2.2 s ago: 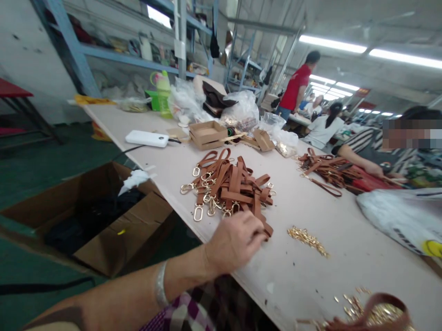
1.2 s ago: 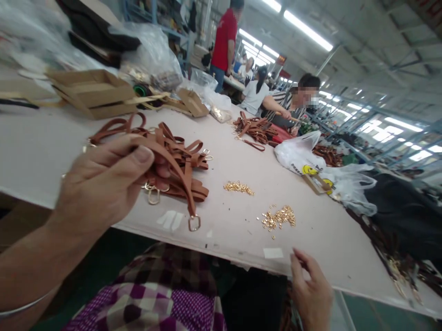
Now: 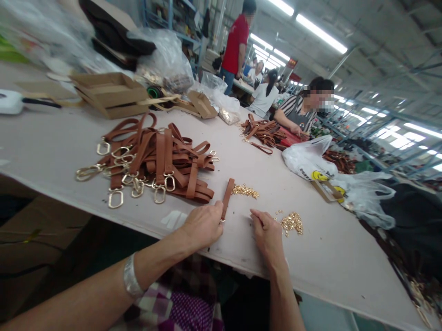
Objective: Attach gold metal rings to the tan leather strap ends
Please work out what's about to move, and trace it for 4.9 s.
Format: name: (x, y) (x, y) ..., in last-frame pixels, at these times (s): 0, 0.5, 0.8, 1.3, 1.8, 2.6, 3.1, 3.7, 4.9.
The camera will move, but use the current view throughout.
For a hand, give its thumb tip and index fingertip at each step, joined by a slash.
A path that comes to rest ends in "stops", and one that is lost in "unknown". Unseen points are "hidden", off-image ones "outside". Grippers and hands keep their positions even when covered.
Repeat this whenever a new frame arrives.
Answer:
tan leather loop strap with gold clasp: (227, 200) (223, 201) (220, 197) (230, 203) (240, 209) (235, 205) (237, 221) (242, 226) hidden
left hand: (217, 223)/(220, 216) (217, 217)/(211, 219) (215, 211)/(212, 214) (224, 222)/(226, 220) (220, 232)/(230, 225) (223, 225)/(228, 217) (224, 232)/(226, 229) (218, 238)/(223, 240) (207, 174)/(208, 164)
right hand: (254, 216)/(248, 211) (232, 219)/(231, 220) (224, 209)/(223, 210) (226, 223)/(226, 221) (226, 229)/(226, 228) (266, 226)/(261, 223) (263, 228)/(262, 227) (233, 244)/(225, 245) unknown

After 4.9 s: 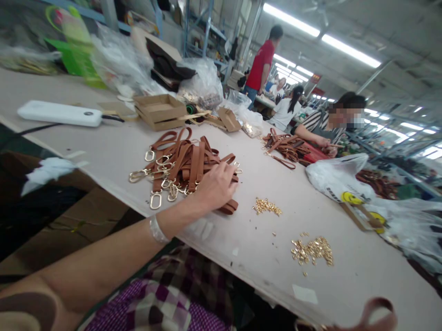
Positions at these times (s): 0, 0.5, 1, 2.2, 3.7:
tan leather loop strap with gold clasp: hidden (231, 157) (240, 166) (260, 245) (259, 251)
left hand: (236, 185)/(237, 176) (240, 180)/(238, 173) (240, 171)/(238, 170) (257, 261)/(268, 250) (257, 258)/(257, 267)

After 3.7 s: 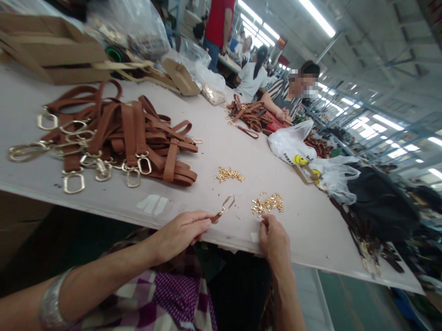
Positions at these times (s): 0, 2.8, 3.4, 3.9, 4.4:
tan leather loop strap with gold clasp: hidden (165, 166) (179, 171) (181, 182) (193, 196)
left hand: (214, 222)/(215, 230) (164, 157)/(169, 154) (179, 180)/(176, 175) (177, 191)/(183, 190) (186, 207)/(191, 199)
right hand: (265, 226)/(262, 218) (264, 238)/(265, 233) (220, 181)/(218, 184) (221, 184)/(215, 188) (224, 195)/(222, 205)

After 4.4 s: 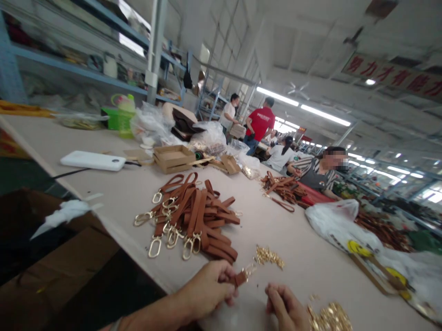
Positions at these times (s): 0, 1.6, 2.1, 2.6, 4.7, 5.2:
tan leather loop strap with gold clasp: (239, 279) (244, 286) (246, 285) (248, 284) hidden hidden
tan leather loop strap with gold clasp: hidden hidden hidden hidden (196, 212) (186, 200)
left hand: (233, 293)/(237, 282) (246, 281)/(238, 305) unknown
right hand: (269, 285)/(267, 299) (308, 305)/(302, 298) unknown

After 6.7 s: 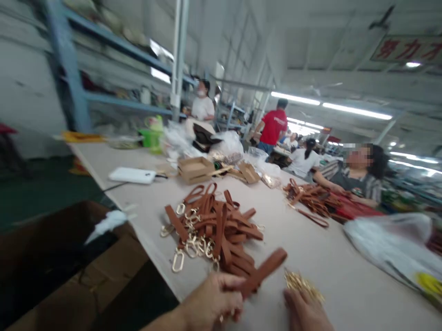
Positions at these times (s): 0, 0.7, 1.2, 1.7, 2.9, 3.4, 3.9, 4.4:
tan leather loop strap with gold clasp: (259, 275) (269, 285) (272, 288) (274, 291) (302, 329) (295, 322) outside outside
left hand: (246, 301)/(250, 295) (258, 309)/(258, 300) unknown
right hand: (281, 281)/(278, 274) (295, 293)/(289, 297) unknown

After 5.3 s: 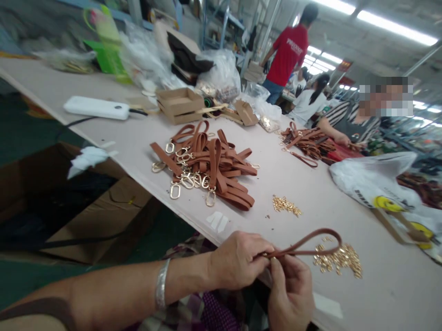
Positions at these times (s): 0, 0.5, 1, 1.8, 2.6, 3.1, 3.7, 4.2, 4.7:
tan leather loop strap with gold clasp: (168, 161) (166, 160) (191, 175) (238, 204) (254, 214) (257, 225) (269, 229) (272, 240) (271, 235)
left hand: (266, 261)/(276, 264) (195, 181)/(195, 177) unknown

